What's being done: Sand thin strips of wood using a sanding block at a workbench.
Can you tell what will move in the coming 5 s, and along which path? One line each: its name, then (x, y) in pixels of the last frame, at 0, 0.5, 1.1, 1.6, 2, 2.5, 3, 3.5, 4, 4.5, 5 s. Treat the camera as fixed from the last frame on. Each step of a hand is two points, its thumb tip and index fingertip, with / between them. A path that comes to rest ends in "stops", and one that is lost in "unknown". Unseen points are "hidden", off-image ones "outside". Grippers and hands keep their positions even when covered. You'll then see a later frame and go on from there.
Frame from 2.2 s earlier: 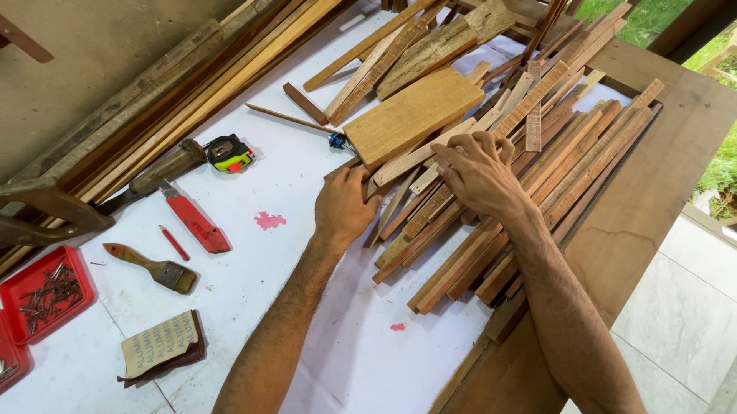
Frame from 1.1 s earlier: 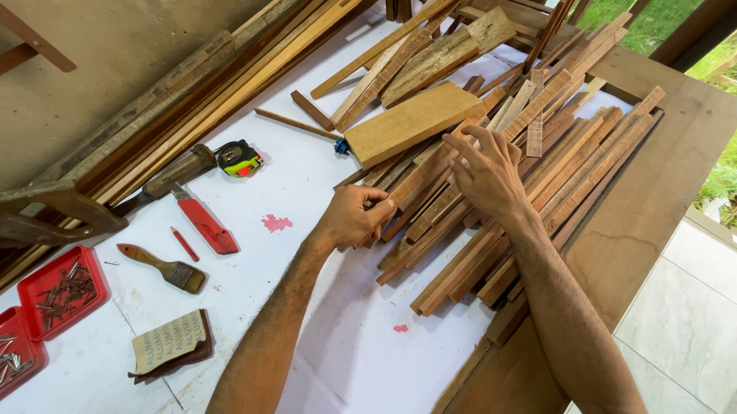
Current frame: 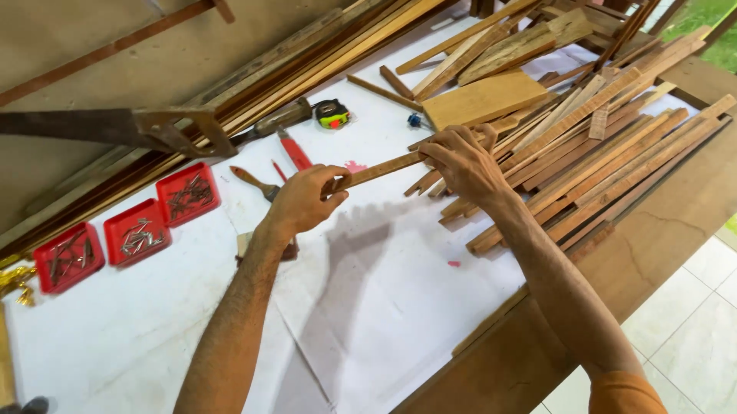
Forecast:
thin brown wood strip: (409, 160) (267, 259) (222, 343) (217, 338) (211, 329) (214, 335) (210, 334) (213, 334) (220, 321) stops
sandpaper sanding block: (265, 247) (265, 247) (265, 247) (265, 244) (271, 239) (283, 246) (268, 262) (265, 259) (281, 230) (283, 239) (286, 235)
left hand: (347, 196)/(346, 180) (219, 296)/(214, 278) (182, 382)/(170, 364) (243, 324)/(244, 316) (255, 300)/(250, 295) (252, 288)/(250, 286) (250, 293)/(246, 286) (248, 293)/(247, 290) (257, 283)/(256, 284) (255, 276)/(257, 266) (254, 279)/(261, 270)
right hand: (426, 161)/(419, 150) (293, 258)/(283, 247) (249, 331)/(241, 323) (264, 264)/(255, 247) (276, 256)/(273, 242) (281, 259)/(276, 246) (265, 272)/(264, 260) (257, 274)/(258, 264) (274, 240)/(277, 235) (276, 245)/(279, 239) (279, 255)/(279, 244)

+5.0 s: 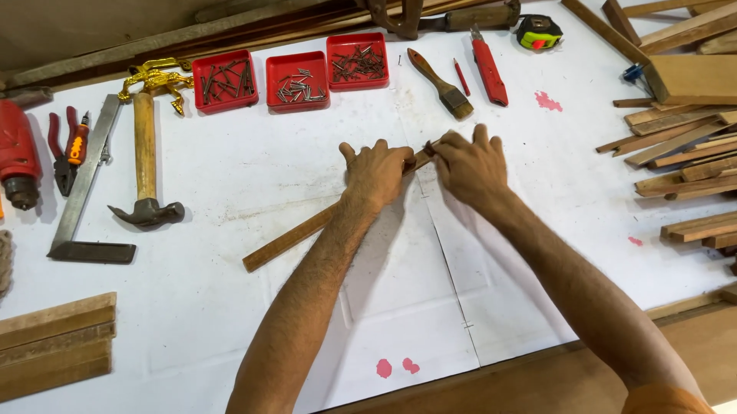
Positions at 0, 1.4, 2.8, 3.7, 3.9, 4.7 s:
thin brown wood strip: (351, 202) (359, 206) (366, 201) (357, 207) stops
sandpaper sanding block: (453, 148) (484, 146) (473, 131) (466, 151) (481, 137) (458, 143)
left hand: (401, 178)/(408, 173) (402, 187)/(431, 164) (411, 190)/(437, 161) (402, 196)/(434, 159) (397, 201)/(435, 157) (410, 195)/(426, 168)
right hand: (431, 166)/(432, 156) (467, 165)/(468, 154) (454, 143)/(456, 139) (449, 162)/(451, 152) (459, 149)/(461, 140) (442, 156)/(441, 146)

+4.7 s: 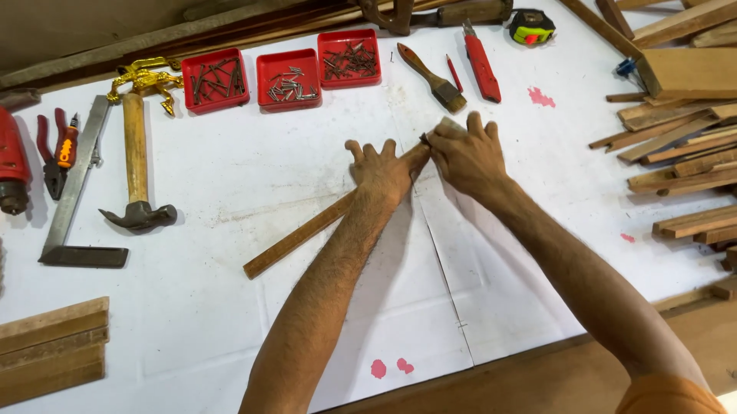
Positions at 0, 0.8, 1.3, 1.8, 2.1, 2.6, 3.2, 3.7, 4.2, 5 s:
thin brown wood strip: (350, 200) (348, 205) (348, 206) (340, 189) (339, 192) (340, 199) (335, 196) (335, 196) (338, 194) (338, 190)
sandpaper sanding block: (449, 136) (464, 138) (455, 135) (488, 174) (456, 188) (439, 196) (434, 187) (426, 188) (423, 188) (429, 188)
left hand: (401, 188)/(418, 161) (414, 181)/(426, 165) (399, 188)/(424, 168) (383, 190)/(403, 185) (374, 199)/(372, 200) (376, 207)/(373, 206) (370, 200)/(366, 203) (365, 200)/(362, 199) (369, 200)/(365, 198) (387, 196)/(406, 180)
right hand: (433, 148)/(433, 139) (440, 157)/(444, 152) (434, 150)/(440, 149) (484, 193)/(476, 177) (450, 212)/(438, 201) (438, 216)/(420, 211) (432, 212)/(421, 202) (425, 215)/(410, 204) (428, 215)/(405, 206) (426, 211)/(416, 199)

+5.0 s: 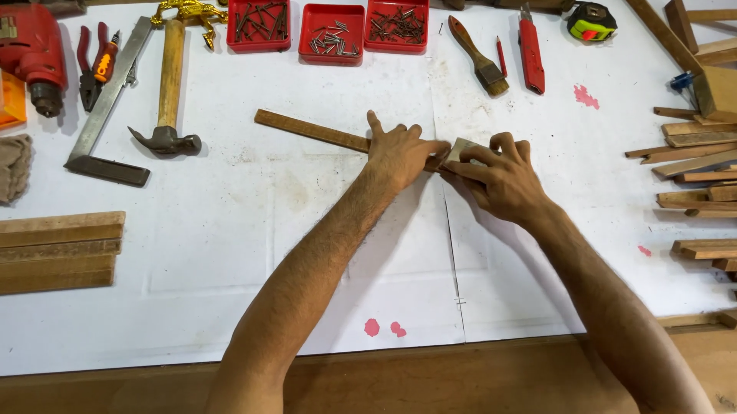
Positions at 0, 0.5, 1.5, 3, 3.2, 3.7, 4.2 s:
thin brown wood strip: (373, 146) (371, 153) (378, 149) stops
sandpaper sanding block: (468, 159) (473, 162) (427, 147) (420, 143) (426, 148) (412, 142) (404, 138)
left hand: (422, 160)/(444, 148) (398, 164)/(408, 159) (386, 149)/(386, 151) (385, 157)/(381, 154) (385, 155)/(384, 151) (376, 151)/(378, 141) (373, 152)/(378, 141)
right hand: (459, 182)/(451, 168) (461, 186)/(453, 171) (417, 169)/(403, 158) (415, 171)/(402, 156) (420, 174)/(407, 158) (408, 169)/(393, 155) (401, 165)/(387, 149)

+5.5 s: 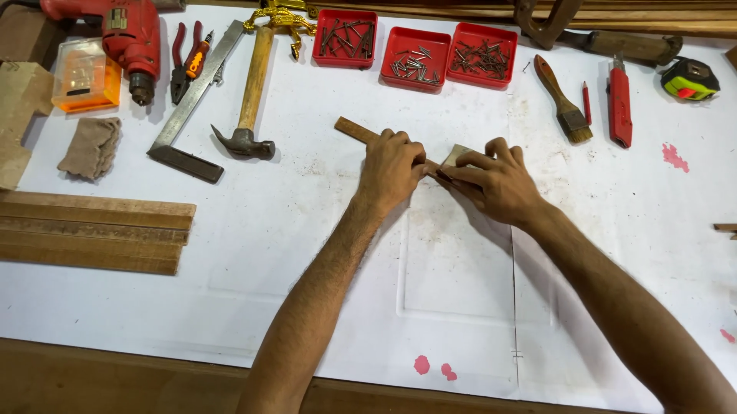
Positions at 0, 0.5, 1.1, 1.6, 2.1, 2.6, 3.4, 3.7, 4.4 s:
thin brown wood strip: (447, 176) (448, 173) (454, 180) (450, 180) (480, 189) (538, 215) (555, 234) (559, 234) (559, 239)
sandpaper sanding block: (463, 166) (455, 157) (454, 165) (463, 171) (540, 181) (587, 221) (582, 231) (602, 250) (590, 243)
left hand: (430, 172)/(420, 164) (417, 164)/(419, 159) (415, 167)/(414, 163) (419, 175)/(424, 158) (451, 175)/(460, 167) (512, 198)/(526, 189) (526, 218)/(538, 213) (532, 221)/(543, 215) (528, 229)/(539, 221)
right hand: (451, 186)/(444, 170) (442, 178)/(435, 161) (442, 186)/(436, 169) (449, 189)/(444, 171) (521, 199)/(517, 180) (565, 235)/(563, 217) (557, 249)/(555, 234) (570, 267)/(571, 254) (560, 264)/(560, 250)

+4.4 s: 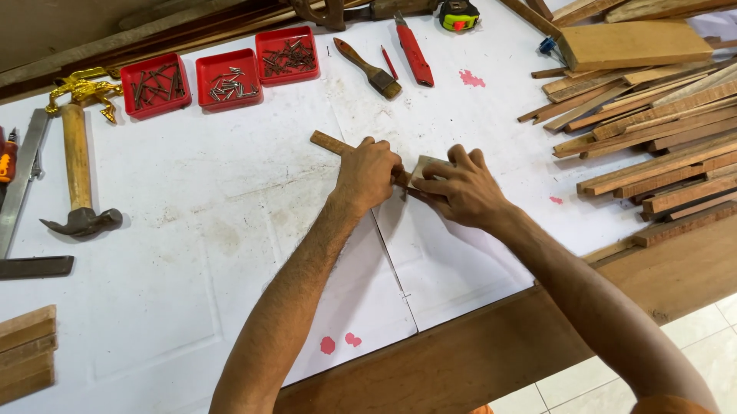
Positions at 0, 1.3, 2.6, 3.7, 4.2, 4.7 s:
thin brown wood strip: (415, 184) (414, 182) (319, 176) (309, 191) (309, 193) (313, 197)
sandpaper sanding block: (434, 176) (443, 171) (376, 160) (290, 163) stops
left hand: (388, 186)/(393, 176) (394, 183)/(394, 171) (290, 169)/(294, 160) (250, 173)/(251, 167) (238, 172)/(240, 157) (243, 183)/(244, 163)
right hand: (422, 204)/(418, 192) (434, 193)/(429, 180) (368, 173)/(363, 164) (281, 184)/(278, 173) (279, 186)/(275, 174) (282, 191)/(280, 181)

